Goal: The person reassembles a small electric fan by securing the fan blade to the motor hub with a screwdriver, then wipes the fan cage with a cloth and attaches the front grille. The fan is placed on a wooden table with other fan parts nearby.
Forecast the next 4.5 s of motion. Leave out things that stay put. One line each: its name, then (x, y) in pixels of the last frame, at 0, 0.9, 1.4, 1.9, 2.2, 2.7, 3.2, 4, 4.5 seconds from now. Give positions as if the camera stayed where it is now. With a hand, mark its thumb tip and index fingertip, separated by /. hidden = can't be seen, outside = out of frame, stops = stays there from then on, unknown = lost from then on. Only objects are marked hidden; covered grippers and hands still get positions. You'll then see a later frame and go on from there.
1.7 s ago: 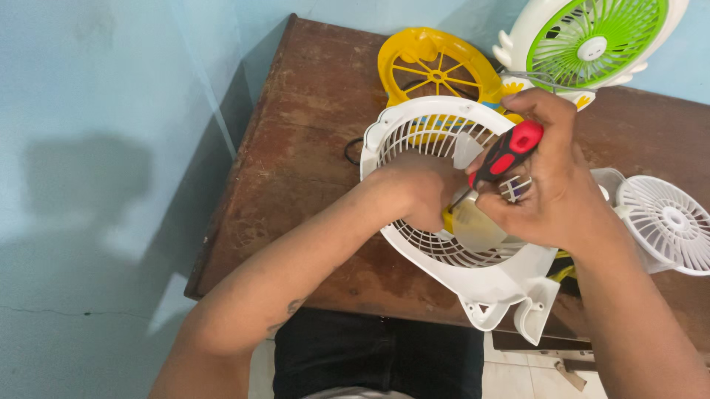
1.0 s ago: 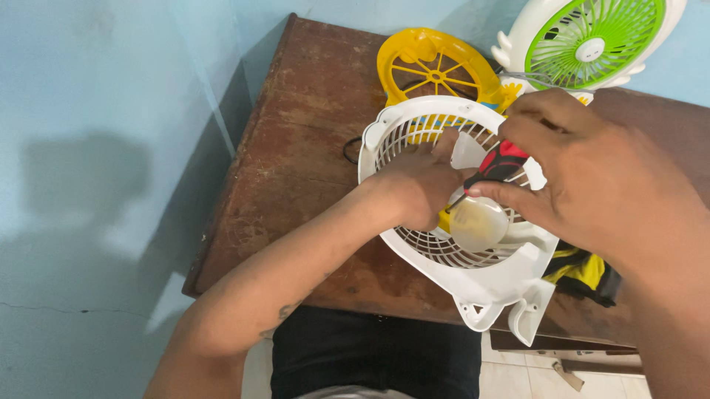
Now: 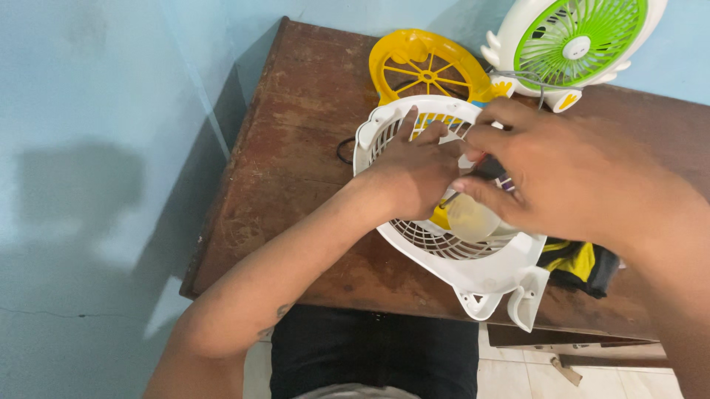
red and black screwdriver: (487, 171) (482, 172) (484, 184) (480, 180) (486, 171) (491, 182) (496, 172) (506, 158) (493, 173)
left hand: (425, 199)/(459, 173) (424, 213)/(463, 178) (420, 207)/(469, 164) (439, 219)/(459, 179) (435, 217)/(452, 184) (446, 214)/(453, 184) (447, 213)/(450, 185) (449, 205)/(449, 191) (444, 205)/(450, 189)
right hand: (468, 187)/(482, 159) (475, 194)/(474, 162) (497, 205)/(474, 178) (484, 214)/(473, 162) (471, 192)/(484, 158) (474, 208)/(468, 192) (455, 192)/(463, 166) (479, 183)/(547, 58) (477, 137)/(502, 131)

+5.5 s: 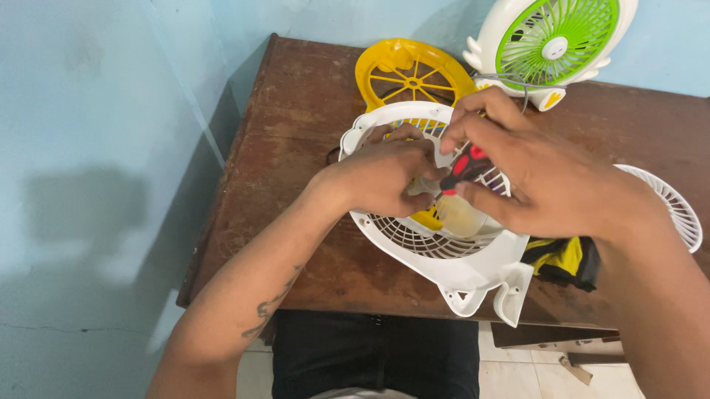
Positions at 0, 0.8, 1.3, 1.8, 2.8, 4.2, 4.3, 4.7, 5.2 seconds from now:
red and black screwdriver: (461, 170) (465, 178) (462, 176) (462, 190) (462, 165) (442, 160) (436, 167) (428, 160) (430, 157)
left hand: (426, 207)/(443, 185) (420, 206)/(444, 186) (422, 206)/(433, 183) (420, 207)/(436, 185) (417, 205)/(437, 183) (419, 201)/(426, 181) (418, 201)/(429, 170) (421, 198)/(440, 168) (427, 202)/(450, 159)
right hand: (468, 194)/(453, 154) (464, 208)/(454, 161) (451, 179)/(487, 168) (473, 214)/(457, 187) (448, 165)/(501, 150) (427, 177)/(447, 149) (448, 195)/(427, 153) (430, 187)/(422, 153) (407, 162)/(460, 153)

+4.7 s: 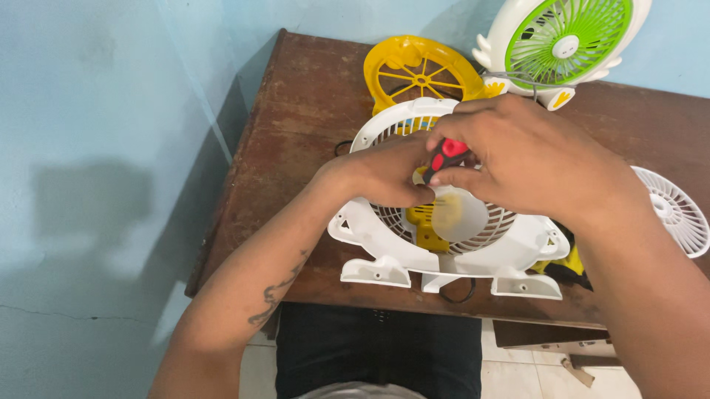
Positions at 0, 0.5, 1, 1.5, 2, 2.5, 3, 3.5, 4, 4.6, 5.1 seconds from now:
red and black screwdriver: (442, 160) (442, 158) (445, 157) (443, 157) (445, 155) (445, 149) (437, 157) (426, 156) (445, 149) (440, 169) (445, 153)
left hand: (431, 198)/(451, 168) (438, 202)/(462, 160) (431, 204)/(446, 172) (444, 195)/(463, 182) (441, 213)/(447, 170) (460, 186)/(459, 168) (437, 207)/(442, 179) (431, 196)/(442, 180) (442, 212)/(458, 178) (448, 206)/(456, 182) (447, 210)/(456, 183)
right hand: (443, 186)/(436, 153) (420, 161)/(472, 154) (447, 179)/(439, 150) (424, 186)/(421, 115) (440, 168)/(441, 139) (431, 155)/(474, 150) (433, 184)/(423, 157) (407, 187)/(407, 106) (429, 168)/(455, 152) (451, 190)/(434, 167) (427, 171)/(458, 144)

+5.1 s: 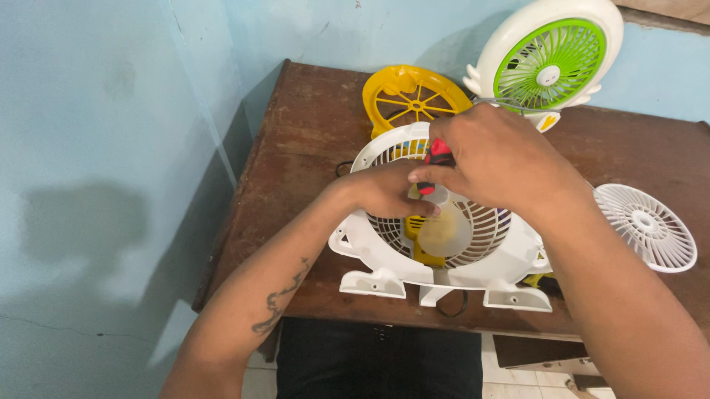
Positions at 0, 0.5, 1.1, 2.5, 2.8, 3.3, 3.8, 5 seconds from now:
red and black screwdriver: (434, 163) (441, 170) (440, 154) (448, 161) (449, 156) (442, 160) (436, 165) (445, 168)
left hand: (440, 217)/(447, 191) (429, 203)/(422, 202) (443, 196)/(452, 181) (434, 197)/(440, 177) (434, 190)/(445, 179) (429, 197)/(448, 167) (416, 204)/(435, 169) (425, 208)/(438, 191)
right hand: (418, 180)/(446, 155) (445, 192)/(427, 156) (413, 169)/(452, 146) (442, 187)/(432, 148) (447, 176)/(434, 146) (422, 182)/(437, 155) (418, 191)/(442, 160) (420, 205)/(428, 158)

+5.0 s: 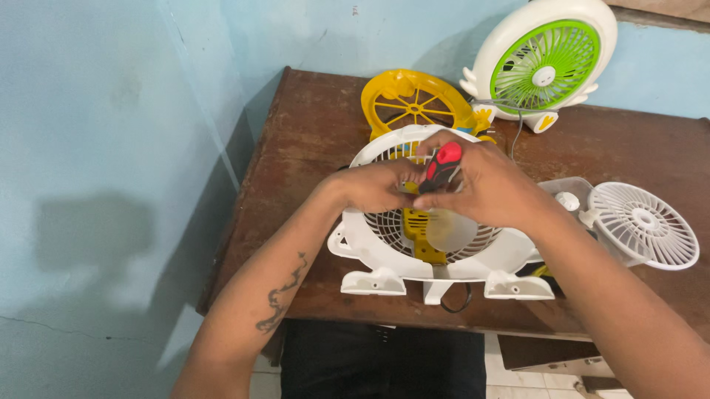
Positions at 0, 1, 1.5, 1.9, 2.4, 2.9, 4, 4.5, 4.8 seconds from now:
red and black screwdriver: (439, 170) (432, 175) (439, 163) (445, 161) (432, 156) (433, 149) (437, 157) (447, 158) (453, 152)
left hand: (421, 210)/(434, 193) (423, 201)/(431, 185) (424, 199)/(438, 170) (437, 204)/(446, 167) (422, 195)/(442, 100) (446, 161)/(453, 125) (450, 168)/(455, 119) (457, 169)/(459, 110) (459, 178)/(463, 128)
right hand: (416, 206)/(423, 160) (418, 156)/(449, 150) (429, 179)/(435, 148) (415, 169)/(461, 163) (427, 181)/(422, 154) (424, 178)/(422, 144) (428, 197)/(430, 179) (432, 195)/(426, 183) (433, 187)/(441, 174)

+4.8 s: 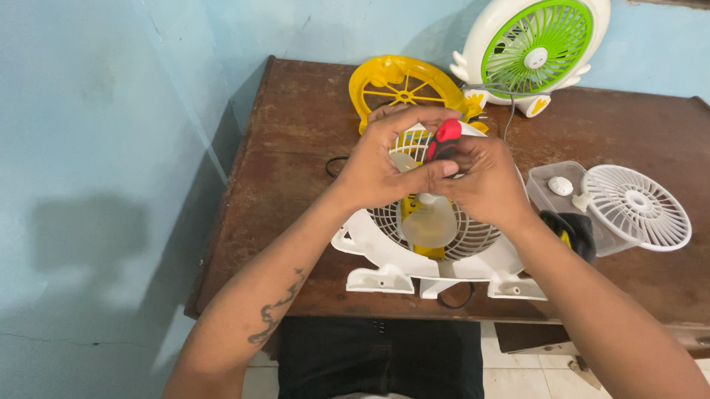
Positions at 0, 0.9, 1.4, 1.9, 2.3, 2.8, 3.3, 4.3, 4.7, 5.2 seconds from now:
red and black screwdriver: (440, 145) (522, 127) (478, 159) (463, 149) (467, 165) (467, 167) (462, 172) (474, 154) (453, 166) (471, 158)
left hand: (448, 172)/(450, 120) (437, 220)/(453, 181) (423, 227)/(440, 200) (435, 229)/(444, 162) (432, 230)/(448, 164) (433, 230)/(443, 180) (436, 232)/(444, 185) (442, 236)/(452, 190) (439, 233)/(447, 194) (444, 228)/(451, 189)
right hand: (423, 181)/(430, 168) (489, 161)/(488, 144) (458, 188)/(454, 180) (452, 174)/(454, 124) (461, 153)/(492, 140) (447, 159)/(468, 141) (464, 192)/(449, 168) (442, 136)/(464, 139) (453, 190)/(442, 167) (436, 184)/(455, 173)

